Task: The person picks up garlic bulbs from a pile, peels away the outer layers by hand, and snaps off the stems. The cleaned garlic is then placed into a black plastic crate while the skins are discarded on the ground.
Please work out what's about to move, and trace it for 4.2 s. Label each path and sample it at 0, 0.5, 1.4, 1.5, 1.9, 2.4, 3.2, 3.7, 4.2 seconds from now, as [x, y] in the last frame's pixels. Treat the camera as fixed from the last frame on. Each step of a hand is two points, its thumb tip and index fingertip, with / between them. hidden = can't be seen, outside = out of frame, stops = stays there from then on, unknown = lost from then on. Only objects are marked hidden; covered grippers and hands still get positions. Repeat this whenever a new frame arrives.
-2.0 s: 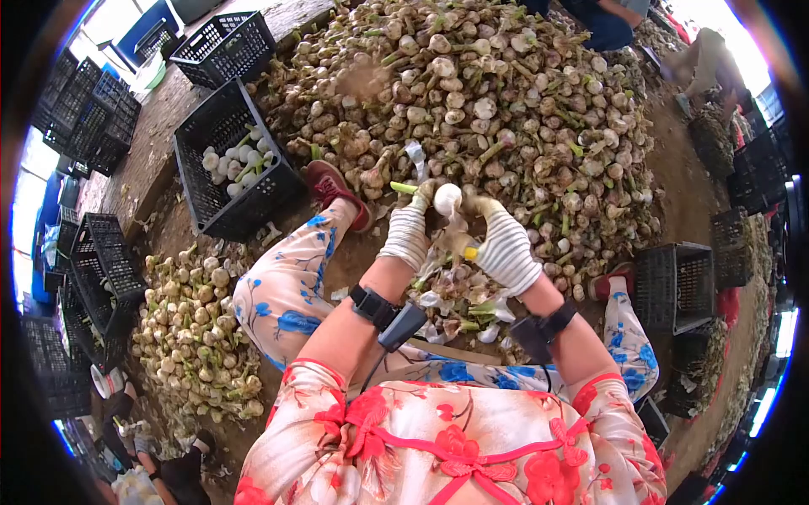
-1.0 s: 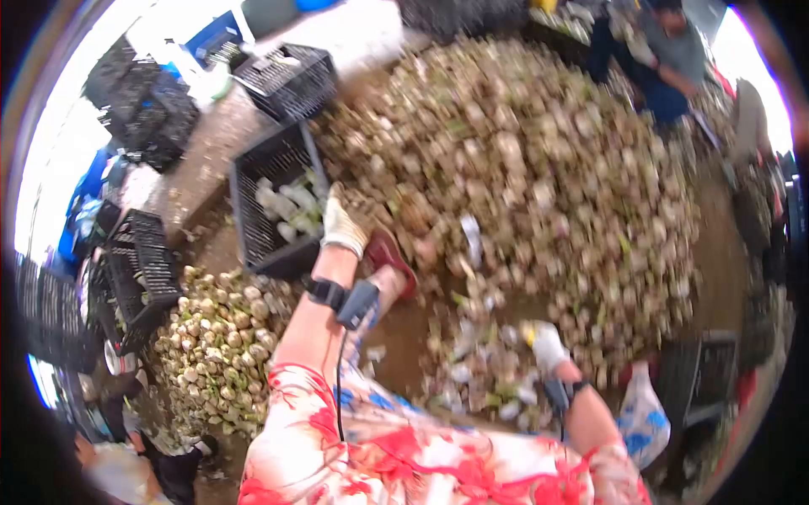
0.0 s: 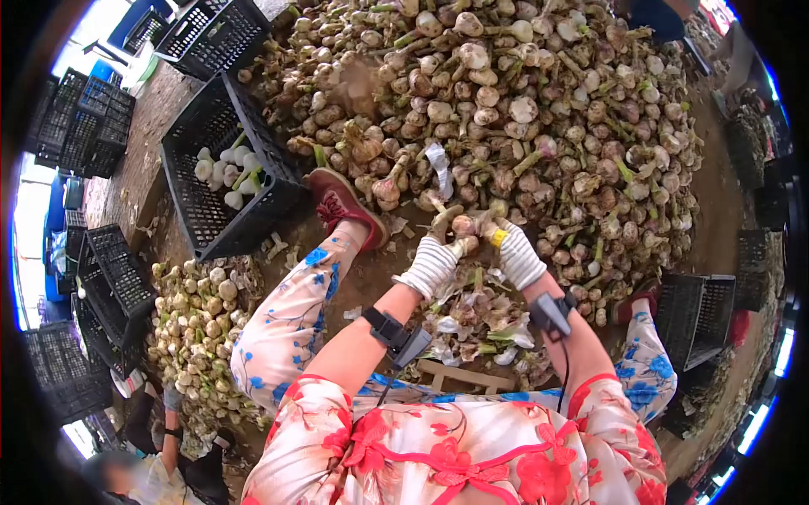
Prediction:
garlic bulb with stem: [464, 227] [490, 294] [503, 307] [502, 314] [462, 303] [441, 324] [449, 316] [446, 296] [424, 298]
left hand: [477, 240]/[462, 209] [467, 278]/[499, 275] [498, 349]/[505, 298] [495, 338]/[502, 299] [439, 292]/[456, 280] [403, 275]/[442, 292] [455, 294]/[451, 280] [407, 247]/[441, 255] [390, 252]/[424, 270]
right hand: [483, 225]/[477, 217] [516, 286]/[508, 275] [535, 275]/[535, 263] [538, 295]/[529, 285] [517, 305]/[518, 289] [489, 326]/[479, 314] [483, 307]/[477, 302] [481, 312]/[478, 311] [472, 304]/[470, 296]

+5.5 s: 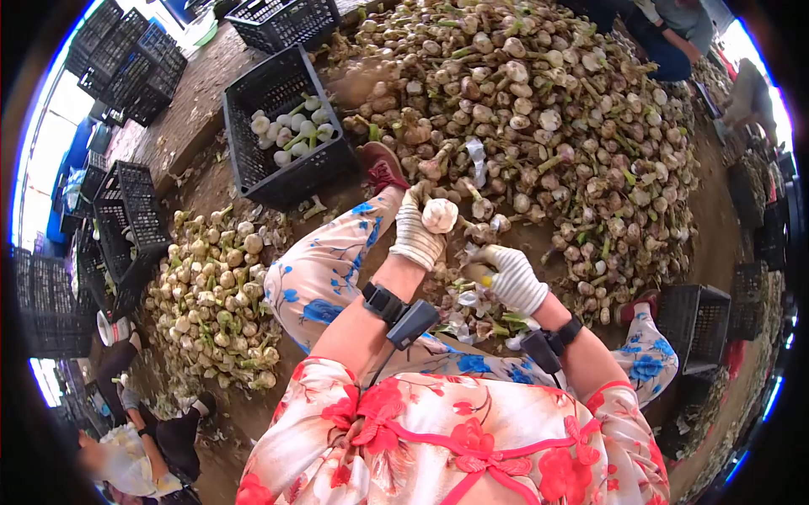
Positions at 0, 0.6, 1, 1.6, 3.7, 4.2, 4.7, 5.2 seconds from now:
garlic bulb with stem: [440, 216] outside hidden hidden hidden hidden hidden hidden
garlic bulb with stem: hidden hidden hidden [523, 193] [506, 214] [368, 121] hidden hidden
pinkish garlic bulb with stem: hidden hidden hidden hidden hidden hidden [613, 175] [554, 212]
left hand: [420, 185]/[436, 193] [288, 60]/[320, 75] [423, 128]/[433, 131] [511, 181]/[512, 186] [494, 182]/[511, 185] [360, 118]/[380, 118] [485, 162]/[487, 160] [556, 207]/[548, 183]
right hand: [474, 273]/[476, 265] [502, 272]/[503, 263] [550, 215]/[556, 212] [520, 200]/[526, 180] [521, 288]/[524, 280] [562, 243]/[561, 236] [613, 186]/[609, 175] [569, 200]/[563, 197]

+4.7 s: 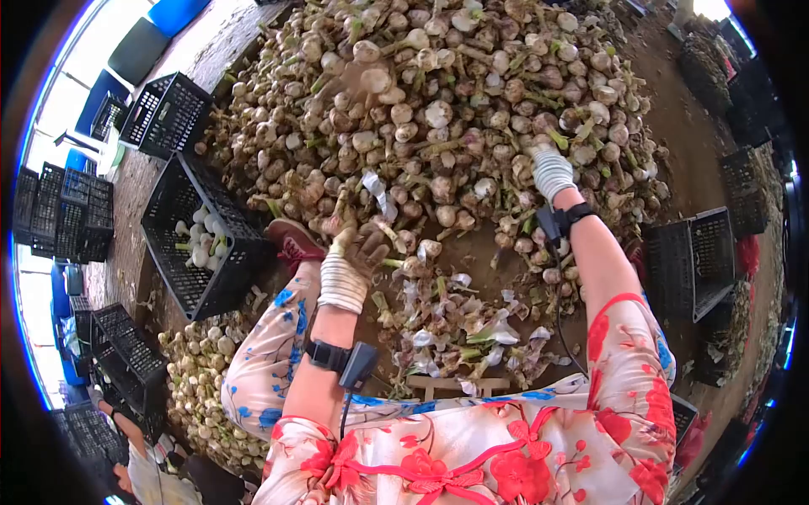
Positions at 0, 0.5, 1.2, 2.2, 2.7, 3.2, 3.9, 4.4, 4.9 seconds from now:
pinkish garlic bulb with stem: [536, 146] [434, 279] [411, 311] [389, 325] [383, 334] [392, 333] [380, 311] [375, 306] [377, 325]
left hand: [352, 229]/[356, 223] [432, 273]/[422, 234] [409, 302]/[417, 285] [378, 293]/[394, 286] [369, 326]/[386, 304] [385, 301]/[402, 293] [349, 281]/[374, 278] [341, 281]/[355, 273] [352, 287]/[354, 274]
right hand: [540, 161]/[532, 148] [450, 253]/[446, 244] [452, 278]/[453, 264] [444, 313]/[421, 303] [465, 289]/[477, 276] [416, 309]/[417, 301] [436, 342]/[431, 328] [437, 340]/[449, 326] [402, 337]/[414, 331]

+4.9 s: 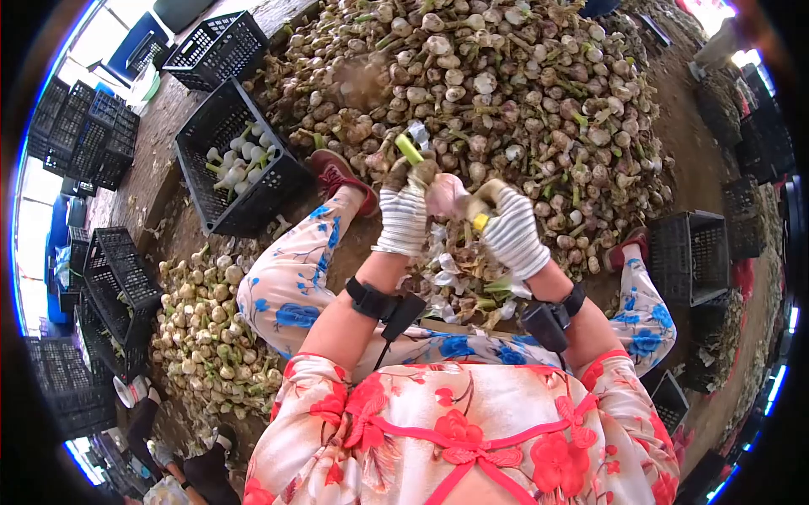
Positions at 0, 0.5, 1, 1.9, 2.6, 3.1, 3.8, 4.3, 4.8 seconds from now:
pinkish garlic bulb with stem: [444, 194] [427, 190] [424, 198] [259, 115] hidden hidden hidden hidden hidden
garlic bulb with stem: hidden hidden hidden [565, 134] [465, 190] [472, 214] [470, 193] [445, 192] [440, 181]
left hand: [425, 164]/[427, 155] [419, 172]/[431, 173] [427, 191]/[435, 195] [394, 147]/[405, 154] [469, 184]/[464, 160] [442, 175]/[475, 179] [479, 199]/[464, 167] [419, 166]/[454, 176] [433, 178]/[422, 161]
right hand: [467, 204]/[476, 203] [459, 205]/[466, 194] [453, 204]/[452, 182] [561, 145]/[565, 126] [483, 172]/[475, 163] [495, 204]/[491, 187] [503, 184]/[492, 181] [482, 186]/[473, 174] [467, 195]/[463, 189]

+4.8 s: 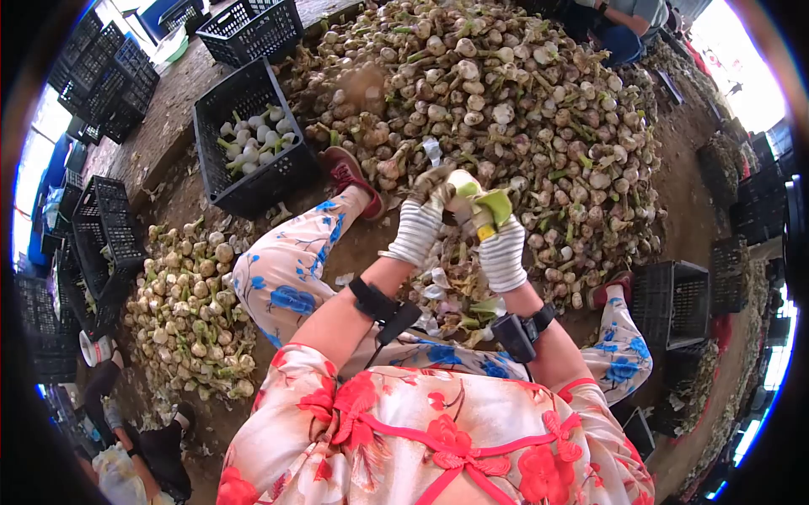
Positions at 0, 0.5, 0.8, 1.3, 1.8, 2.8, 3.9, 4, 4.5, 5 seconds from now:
garlic bulb with stem: [458, 192] [488, 237] [457, 195] [452, 209] [439, 199] [282, 125] hidden hidden hidden hidden
garlic bulb with stem: hidden hidden hidden hidden hidden hidden [438, 186] [450, 192] [475, 220] [472, 226]
left hand: [452, 188]/[442, 171] [482, 235]/[489, 200] [457, 197]/[457, 176] [452, 200]/[455, 190] [421, 174]/[428, 173] [270, 134]/[286, 129] [445, 189]/[435, 168] [455, 191]/[448, 169] [469, 199]/[476, 193] [466, 196]/[483, 205]
right hand: [481, 209]/[477, 204] [507, 179]/[501, 178] [479, 204]/[485, 185] [490, 202]/[484, 196] [476, 258]/[474, 239] [489, 243]/[493, 249] [463, 175]/[455, 173] [463, 181]/[460, 180] [497, 214]/[490, 206] [494, 224]/[488, 218]

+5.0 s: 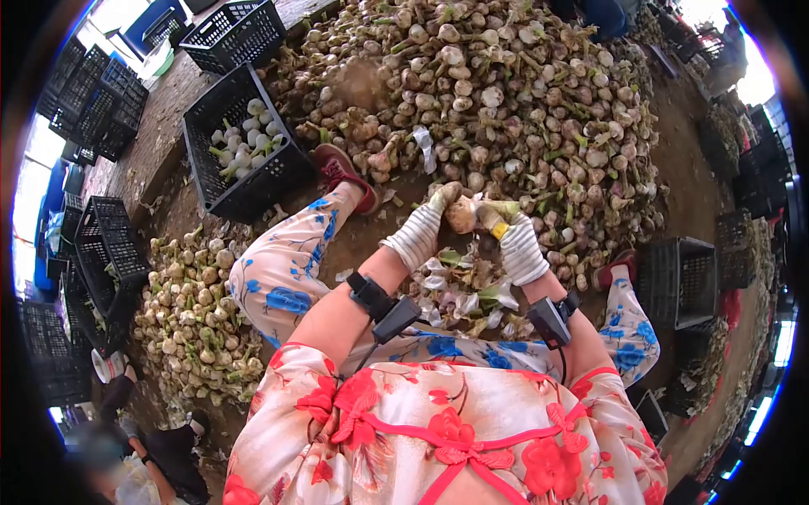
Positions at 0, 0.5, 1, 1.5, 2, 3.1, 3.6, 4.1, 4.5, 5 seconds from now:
garlic bulb with stem: [461, 215] [459, 209] [450, 200] [455, 203] [436, 210] [227, 124] hidden hidden hidden hidden
left hand: [452, 184]/[472, 192] [434, 172]/[466, 186] [450, 203]/[443, 169] [452, 202]/[454, 181] [442, 194]/[438, 178] [267, 144]/[284, 145] [398, 183]/[397, 178] [458, 193]/[461, 177] [469, 197]/[479, 185] [441, 169]/[469, 182]
right hand: [484, 211]/[478, 205] [489, 205]/[485, 194] [492, 197]/[487, 185] [479, 198]/[475, 193] [463, 216]/[460, 204] [476, 228]/[484, 225] [464, 202]/[463, 195] [475, 181]/[463, 179] [493, 200]/[485, 197] [494, 194]/[487, 187]

